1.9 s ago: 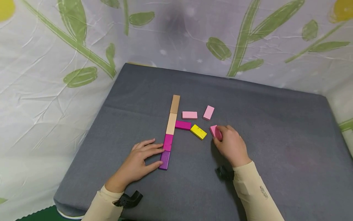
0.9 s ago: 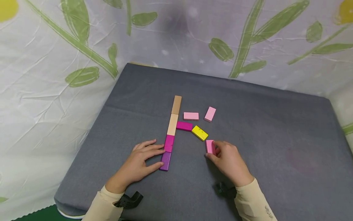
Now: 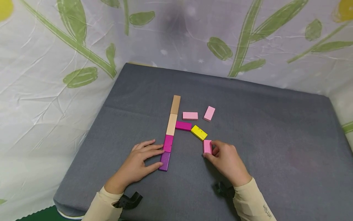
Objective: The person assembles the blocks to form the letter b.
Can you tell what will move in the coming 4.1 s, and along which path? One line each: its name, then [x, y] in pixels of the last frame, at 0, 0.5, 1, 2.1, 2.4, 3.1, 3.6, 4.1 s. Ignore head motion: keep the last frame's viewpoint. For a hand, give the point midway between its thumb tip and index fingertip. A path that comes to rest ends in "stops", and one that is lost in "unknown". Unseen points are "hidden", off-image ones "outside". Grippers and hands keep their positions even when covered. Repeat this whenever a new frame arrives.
pale pink block: [209, 113] [209, 113] [209, 113] [209, 113] [210, 113] [221, 123] [229, 148] [221, 163]
right hand: [203, 150] [204, 149] [208, 143] [210, 119] [207, 118] [219, 125] [226, 151] [219, 166]

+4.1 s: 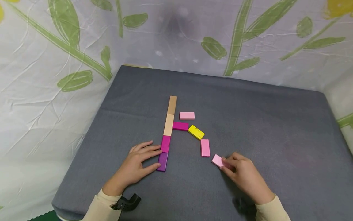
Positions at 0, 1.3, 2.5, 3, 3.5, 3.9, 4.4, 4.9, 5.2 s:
pale pink block: [219, 161] [197, 166] stops
right hand: [217, 165] [197, 168] [206, 149] [205, 150] [204, 150] [204, 150] [196, 168] stops

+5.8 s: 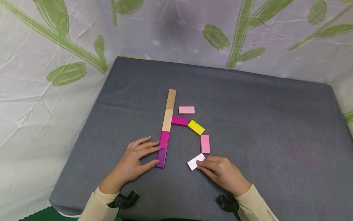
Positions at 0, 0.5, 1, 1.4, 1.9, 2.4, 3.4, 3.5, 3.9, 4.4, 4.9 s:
pale pink block: [187, 110] [187, 110] [187, 110] [187, 110] [186, 110] [186, 110] [181, 131] [178, 136] [174, 151] [173, 159] [173, 162]
right hand: [194, 167] [193, 166] [205, 142] [200, 116] [186, 111] [186, 112] [186, 135] [184, 141] [178, 156] [178, 162] [178, 165]

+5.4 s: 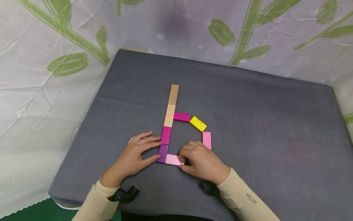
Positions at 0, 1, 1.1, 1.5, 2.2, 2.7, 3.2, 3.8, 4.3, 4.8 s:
right hand: [178, 163] [178, 163] [178, 164] [177, 164] [178, 162] [191, 159] [193, 159] [189, 159] [188, 159] [189, 155]

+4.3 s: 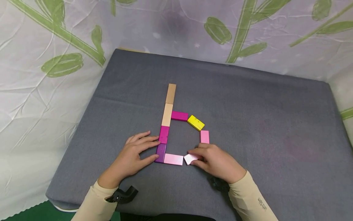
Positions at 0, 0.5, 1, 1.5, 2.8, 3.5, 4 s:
right hand: [186, 159] [187, 154] [201, 135] [201, 135] [202, 124] [196, 123] [196, 124]

